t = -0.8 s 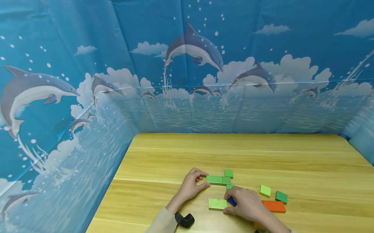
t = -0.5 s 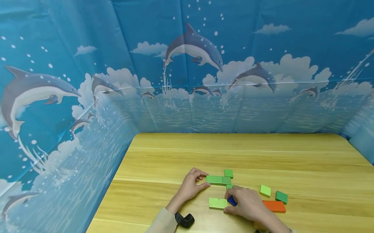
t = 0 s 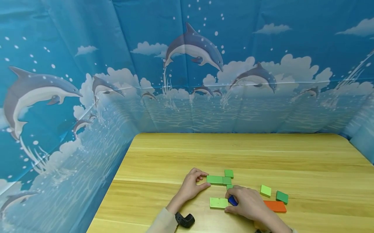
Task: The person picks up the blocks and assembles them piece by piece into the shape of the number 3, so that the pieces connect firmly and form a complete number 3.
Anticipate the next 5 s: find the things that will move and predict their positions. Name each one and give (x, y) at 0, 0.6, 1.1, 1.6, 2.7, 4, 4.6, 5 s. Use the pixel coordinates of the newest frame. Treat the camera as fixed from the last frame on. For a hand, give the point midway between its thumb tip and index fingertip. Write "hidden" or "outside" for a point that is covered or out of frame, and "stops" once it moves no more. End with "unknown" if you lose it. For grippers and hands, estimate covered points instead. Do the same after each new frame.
yellow-orange square block: hidden (260, 224) (260, 224) (260, 224) (261, 218) (236, 220) (207, 217) (202, 210)
right hand: (230, 206) (238, 199) (257, 213) (263, 223) (262, 201) (239, 221) (211, 219) (207, 211)

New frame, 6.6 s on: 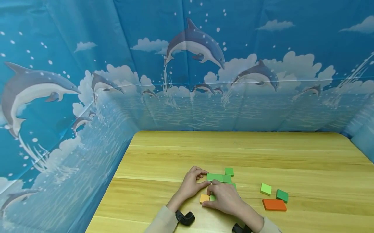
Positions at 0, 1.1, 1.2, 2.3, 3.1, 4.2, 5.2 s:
lime green square block: (266, 189) hidden hidden (253, 177) (232, 163) (227, 163) (227, 163)
right hand: (211, 202) (237, 186) (245, 184) (257, 179) (237, 163) (233, 164) (286, 194)

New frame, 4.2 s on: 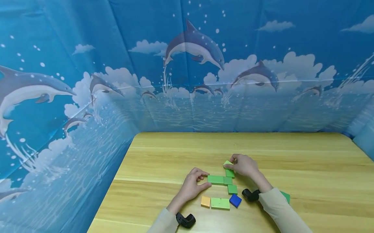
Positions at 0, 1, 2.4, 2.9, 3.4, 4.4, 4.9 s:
red-orange rectangular block: (274, 208) (274, 208) (273, 205) (263, 192) (246, 170) (220, 154) (217, 157)
dark green square block: (286, 197) (283, 196) (278, 187) stops
right hand: (233, 165) (287, 195) (283, 202) (271, 194) (255, 172) (228, 154) (225, 157)

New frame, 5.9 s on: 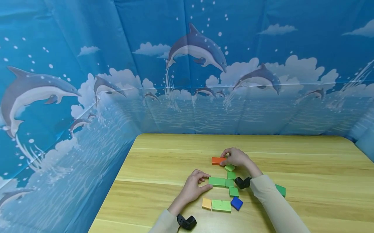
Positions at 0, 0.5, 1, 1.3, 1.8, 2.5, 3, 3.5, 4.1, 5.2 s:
dark green square block: (282, 190) (282, 190) (282, 190) (282, 190) (282, 190) (282, 190) (278, 190) (256, 167) (222, 151) (207, 160)
right hand: (226, 161) (226, 162) (226, 162) (226, 162) (232, 154) (272, 180) (282, 191) (261, 169) (228, 152) (213, 160)

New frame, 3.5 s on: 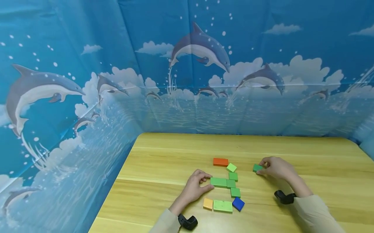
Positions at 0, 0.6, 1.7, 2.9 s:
dark green square block: (258, 168) (224, 152) (209, 160) hidden
right hand: (263, 170) (230, 152) (215, 160) unknown

